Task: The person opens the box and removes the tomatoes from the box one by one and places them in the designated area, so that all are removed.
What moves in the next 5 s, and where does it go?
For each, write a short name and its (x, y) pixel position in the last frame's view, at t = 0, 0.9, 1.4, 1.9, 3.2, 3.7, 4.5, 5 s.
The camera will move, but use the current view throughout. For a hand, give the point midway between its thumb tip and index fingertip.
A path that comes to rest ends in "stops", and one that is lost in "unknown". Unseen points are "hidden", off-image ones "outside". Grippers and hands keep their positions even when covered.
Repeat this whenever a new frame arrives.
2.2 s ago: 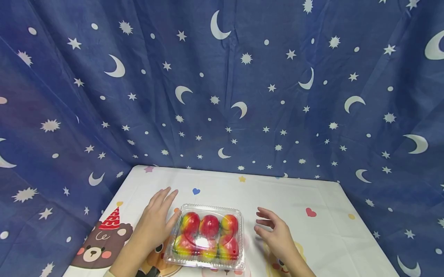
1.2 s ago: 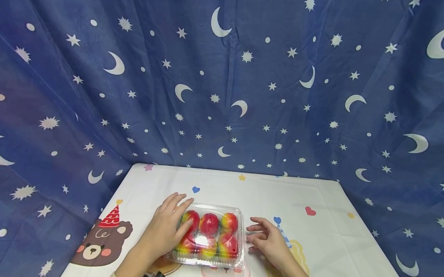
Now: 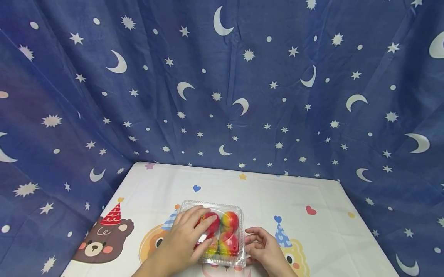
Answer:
left hand: (215, 229) (224, 243) (229, 253) (229, 259) (232, 269) (237, 272) (236, 266) (235, 264)
right hand: (244, 239) (244, 245) (244, 249) (243, 249) (243, 252) (243, 252) (243, 255) (244, 256)

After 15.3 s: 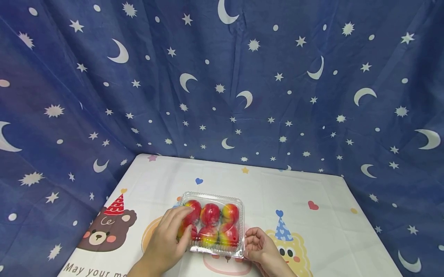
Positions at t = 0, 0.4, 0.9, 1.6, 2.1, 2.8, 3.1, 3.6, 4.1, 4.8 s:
left hand: (191, 218) (185, 212) (177, 209) (168, 208) (170, 216) (170, 224) stops

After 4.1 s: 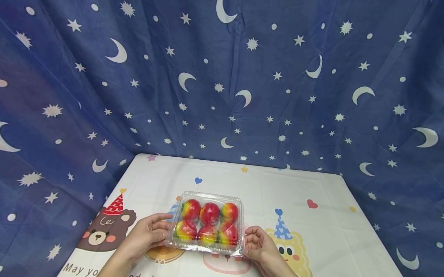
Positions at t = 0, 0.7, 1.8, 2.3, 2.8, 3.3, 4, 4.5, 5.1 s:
right hand: (243, 242) (243, 242) (243, 241) (243, 241) (246, 235) (245, 230) (240, 227) (235, 227) (225, 229)

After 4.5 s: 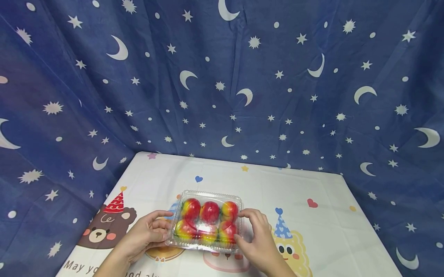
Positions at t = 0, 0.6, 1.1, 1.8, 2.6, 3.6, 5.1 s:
right hand: (235, 226) (225, 228) (212, 233) (196, 235) (187, 240) (178, 246) (176, 245)

